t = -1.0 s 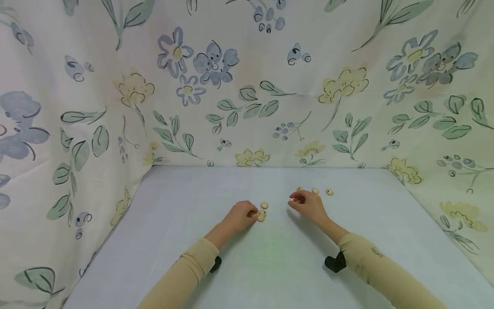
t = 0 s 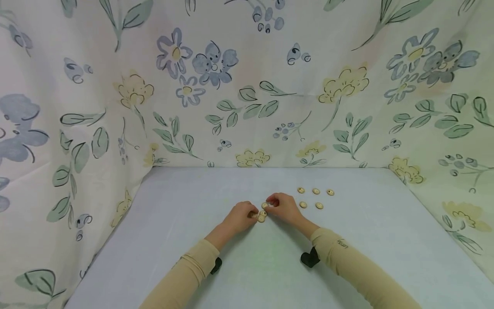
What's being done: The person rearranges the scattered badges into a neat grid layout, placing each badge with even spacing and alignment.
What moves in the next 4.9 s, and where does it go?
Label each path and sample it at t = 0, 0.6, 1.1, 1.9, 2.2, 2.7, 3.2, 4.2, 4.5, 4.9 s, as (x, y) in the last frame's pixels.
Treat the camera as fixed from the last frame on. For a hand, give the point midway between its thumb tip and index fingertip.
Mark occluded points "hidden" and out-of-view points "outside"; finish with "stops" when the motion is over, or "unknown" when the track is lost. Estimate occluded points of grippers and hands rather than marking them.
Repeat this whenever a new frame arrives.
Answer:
round wooden badge: (265, 206) (265, 205) (268, 204) (296, 197) (316, 197) (337, 203) (337, 205) stops
right hand: (265, 206) (265, 207) (268, 206) (296, 199) (316, 199) (338, 204) (339, 208) (339, 208) (337, 207) (327, 205)

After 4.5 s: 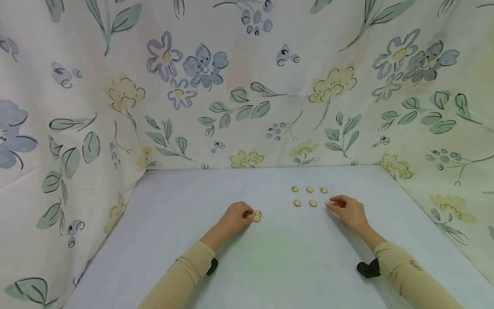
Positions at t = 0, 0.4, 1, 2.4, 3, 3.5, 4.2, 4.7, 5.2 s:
round wooden badge: (256, 219) (256, 219) (256, 219) (256, 219) (256, 219) (256, 220) (257, 221) (257, 222) (269, 219)
right hand: (330, 204) (320, 203) (295, 208) (256, 220) (256, 220) (256, 221) (254, 222) (254, 223) (268, 221)

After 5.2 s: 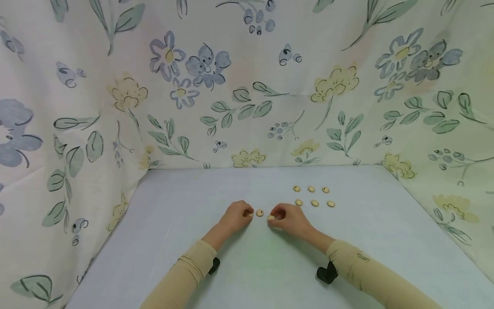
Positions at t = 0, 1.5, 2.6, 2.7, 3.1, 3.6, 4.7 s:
round wooden badge: (271, 218) (303, 221) (303, 222) (303, 222) hidden hidden (302, 222)
right hand: (270, 220) (303, 223) (303, 222) (303, 222) (299, 217) (281, 212) (259, 214)

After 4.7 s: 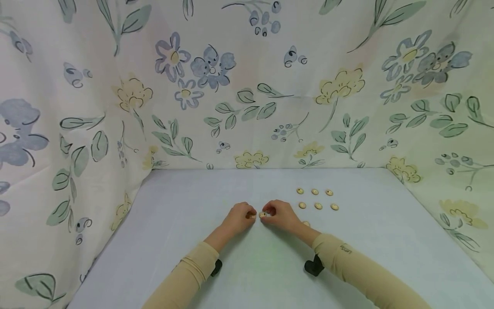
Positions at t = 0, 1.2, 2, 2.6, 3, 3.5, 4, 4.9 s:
round wooden badge with dark mark: (262, 215) (268, 215) (297, 215) (321, 220) (323, 221) stops
right hand: (262, 216) (266, 217) (298, 218) (321, 221) (325, 224) stops

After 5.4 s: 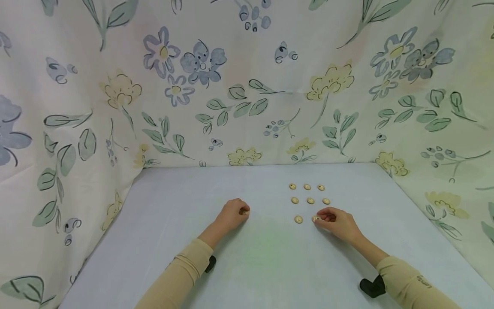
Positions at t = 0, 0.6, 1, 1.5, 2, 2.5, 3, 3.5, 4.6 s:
round wooden badge: (246, 213) (246, 213) (246, 213) (246, 213) (246, 213) (245, 214) (245, 214) (262, 210) (336, 215)
left hand: (248, 214) (248, 214) (248, 214) (240, 214) (235, 208) stops
right hand: (318, 219) (320, 218) (310, 215) (282, 212) (253, 214) (245, 215) (244, 216) (262, 212) (336, 217)

